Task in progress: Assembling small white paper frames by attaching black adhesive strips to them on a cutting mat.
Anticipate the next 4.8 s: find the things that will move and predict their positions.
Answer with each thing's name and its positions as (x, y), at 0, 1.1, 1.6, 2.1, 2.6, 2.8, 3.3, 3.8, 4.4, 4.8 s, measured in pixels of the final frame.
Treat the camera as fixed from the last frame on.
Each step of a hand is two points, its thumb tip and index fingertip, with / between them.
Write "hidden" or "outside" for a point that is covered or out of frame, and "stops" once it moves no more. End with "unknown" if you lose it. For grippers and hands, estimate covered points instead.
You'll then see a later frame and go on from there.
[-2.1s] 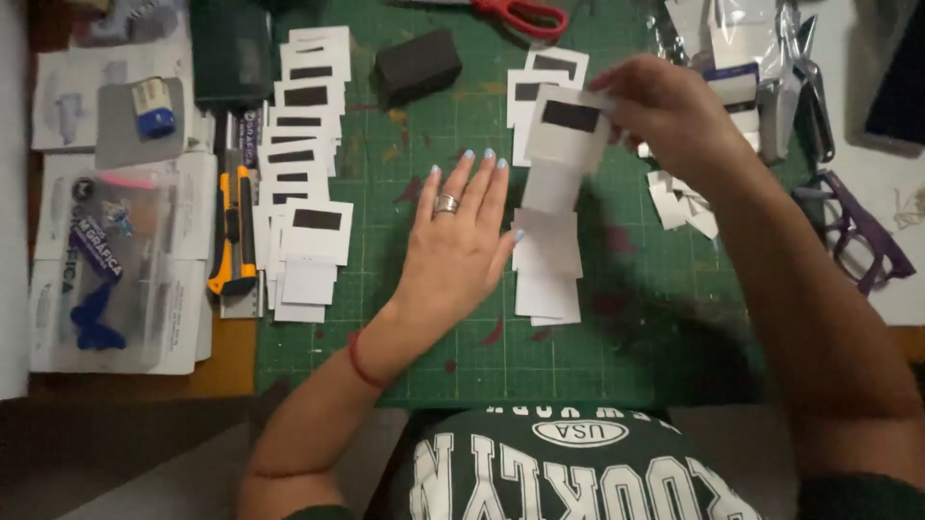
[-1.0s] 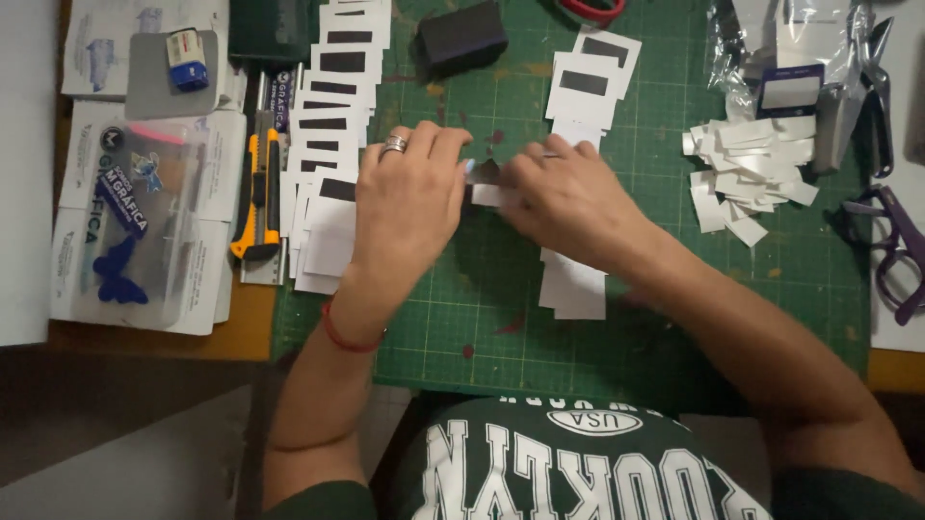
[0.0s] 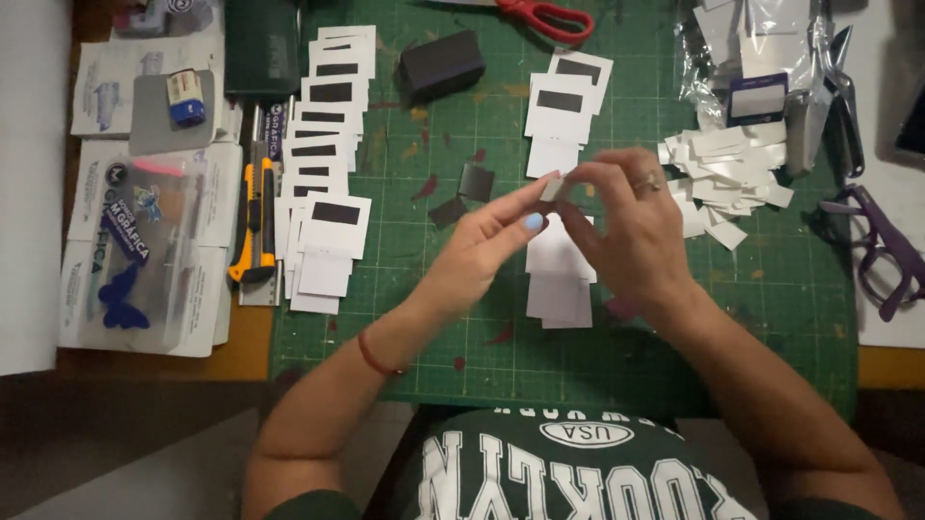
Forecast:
long black adhesive strip: (551, 192) (573, 195) stops
left hand: (538, 219)/(555, 170) (571, 268)/(576, 186) (567, 270)/(579, 192) (566, 271)/(578, 193) (573, 274)/(581, 192) (575, 273)/(580, 190) (574, 275)/(579, 193) (580, 281)/(579, 185) stops
right hand: (564, 201)/(572, 172) (574, 205)/(578, 194) (587, 205)/(586, 197) (587, 205)/(583, 191) (587, 201)/(581, 191) (585, 203)/(578, 191) (588, 202)/(582, 192) (579, 213)/(579, 191) stops

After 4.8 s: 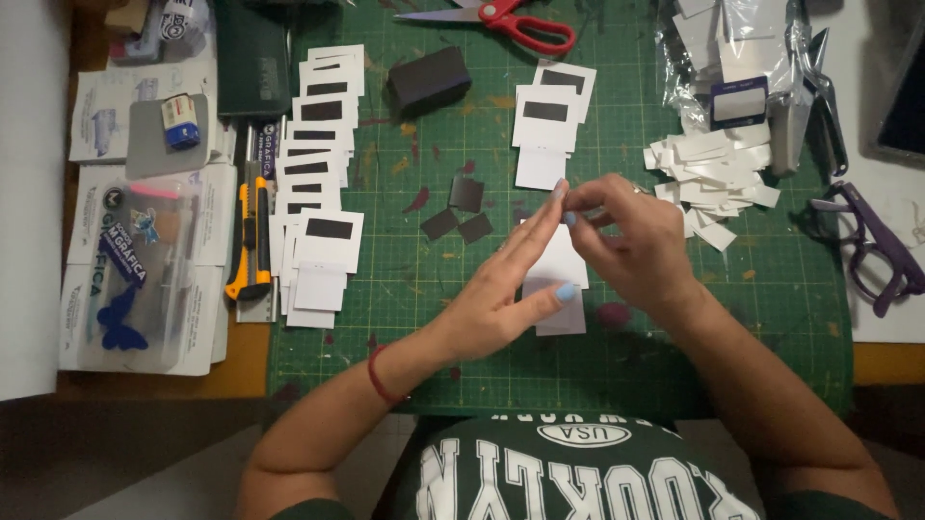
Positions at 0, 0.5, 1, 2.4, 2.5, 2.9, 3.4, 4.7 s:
long black adhesive strip: (564, 205) (564, 206) (555, 225) (538, 214) (539, 214) (574, 208) (550, 244) (547, 244)
left hand: (569, 294)/(564, 196) (575, 295)/(563, 195) (550, 252)/(554, 203) (508, 223)/(514, 230) (509, 224)/(518, 232) (560, 312)/(560, 272) (539, 309)/(546, 289) (545, 330)/(548, 291)
right hand: (570, 217)/(566, 204) (571, 220)/(567, 207) (560, 236)/(557, 224) (569, 232)/(586, 188) (547, 231)/(573, 211) (611, 208)/(612, 206) (576, 232)/(580, 247) (573, 233)/(581, 251)

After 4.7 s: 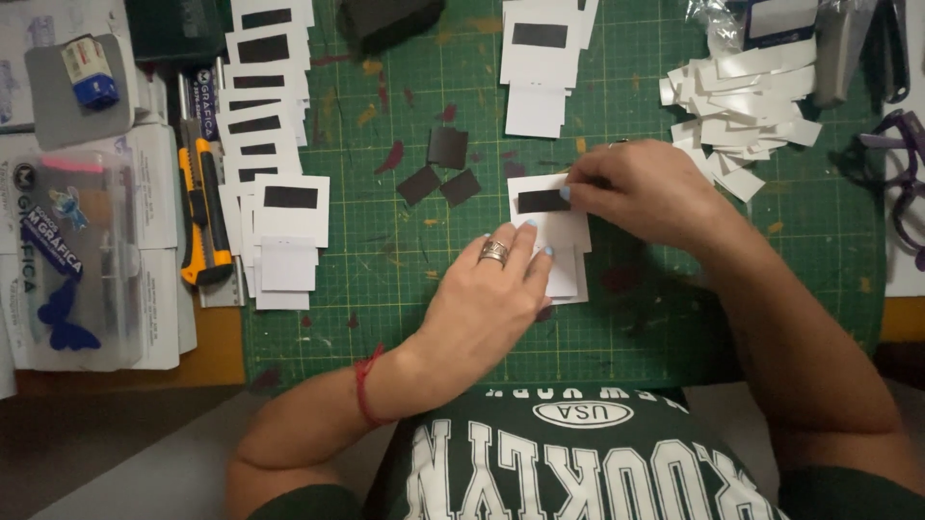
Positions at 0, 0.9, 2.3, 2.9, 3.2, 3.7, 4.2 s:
long black adhesive strip: (543, 201) (543, 202) (562, 186) (562, 186) (562, 183) (556, 184) (551, 184)
left hand: (543, 297)/(546, 254) (541, 290)/(541, 246) (542, 259)/(540, 194) (548, 258)/(542, 184) (548, 258)/(538, 179) (548, 255)/(533, 170) (544, 248)/(532, 164)
right hand: (574, 186)/(583, 206) (566, 190)/(583, 201) (599, 155)/(604, 144) (633, 137)/(613, 99) (636, 125)/(608, 97) (645, 120)/(614, 83) (636, 114)/(608, 85)

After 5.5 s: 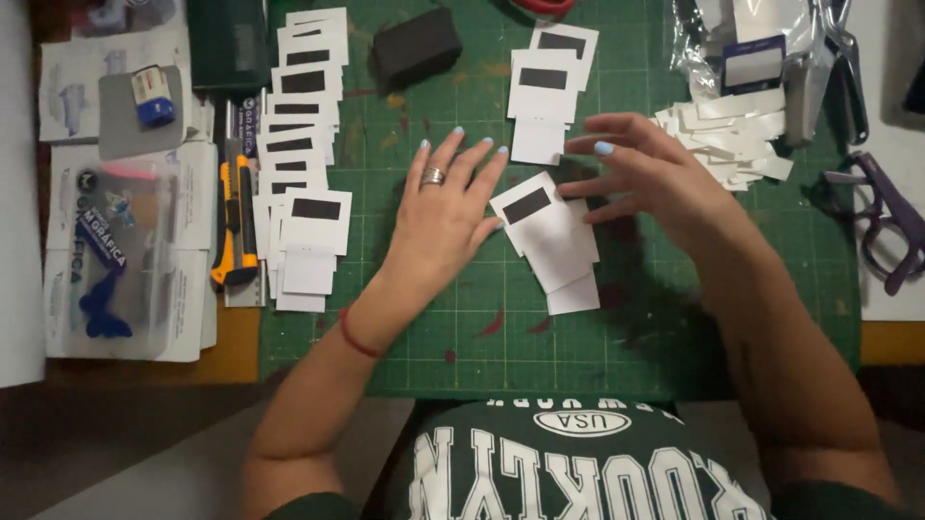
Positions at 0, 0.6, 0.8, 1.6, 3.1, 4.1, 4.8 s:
white paper frame card: (543, 228) (542, 206) (535, 131) stops
long black adhesive strip: (526, 205) (534, 174) (538, 103) stops
short black adhesive strip: hidden hidden hidden (445, 166) (555, 172) stops
left hand: (492, 220)/(502, 152) (475, 195)/(475, 133) (422, 179)/(417, 130) (444, 174)/(438, 162) (550, 238)/(553, 171) stops
right hand: (602, 148)/(584, 124) (571, 172)/(572, 124) (585, 125)/(573, 86) (585, 138)/(575, 100) (560, 177)/(563, 168) (563, 181)/(560, 175) (565, 183)/(564, 170)

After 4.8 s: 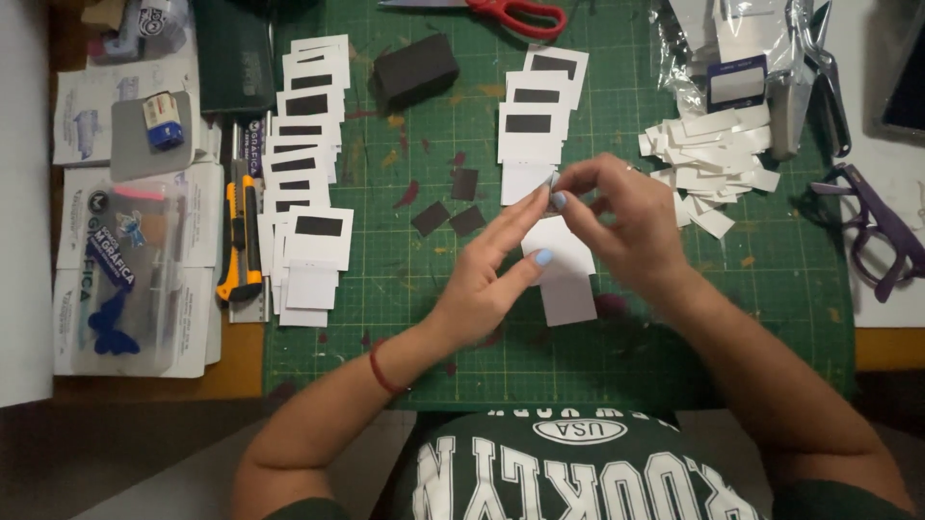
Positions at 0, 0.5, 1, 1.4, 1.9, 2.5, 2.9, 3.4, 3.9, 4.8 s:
short black adhesive strip: (554, 185) (555, 182) (556, 193) (536, 225) (536, 214) (539, 223) (575, 220) (568, 238) stops
left hand: (545, 256)/(547, 189) (545, 251)/(552, 190) (552, 250)/(560, 197) (541, 236)/(541, 219) (518, 221)/(520, 229) (522, 232)/(522, 251) (568, 339)/(553, 261) (553, 324)/(559, 275) (554, 322)/(556, 285) (550, 326)/(558, 282)
right hand: (561, 198)/(560, 185) (562, 203)/(556, 190) (558, 206)/(553, 200) (543, 229)/(550, 238) (773, 119)/(765, 164) (558, 210)/(572, 221) (605, 212)/(604, 207) (590, 227)/(587, 230) (583, 220)/(587, 232) (582, 224)/(583, 230)

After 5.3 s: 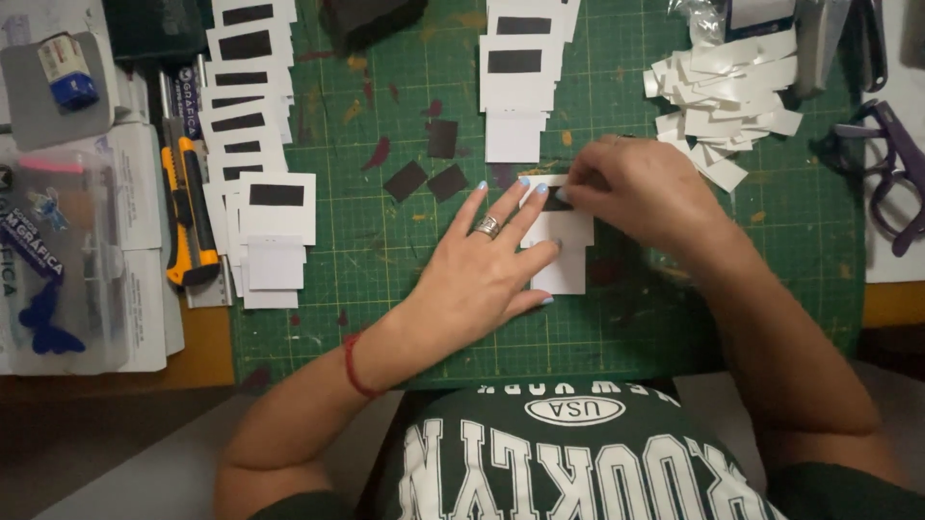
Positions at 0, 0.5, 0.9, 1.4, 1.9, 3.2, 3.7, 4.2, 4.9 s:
red-handled scissors: hidden hidden hidden hidden hidden hidden hidden (726, 145) (522, 271)
left hand: (542, 298)/(548, 252) (530, 295)/(553, 247) (534, 295)/(551, 247) (532, 298)/(557, 247) (538, 300)/(557, 245) (527, 297)/(546, 242) (514, 288)/(538, 240) (510, 294)/(541, 263) (508, 301)/(538, 267)
right hand: (567, 193)/(578, 189) (581, 188)/(614, 188) (579, 186)/(613, 186) (578, 186)/(612, 187) (663, 141)/(673, 131) outside (815, 1)/outside (916, 97)/(830, 79) (556, 280)/(557, 275)

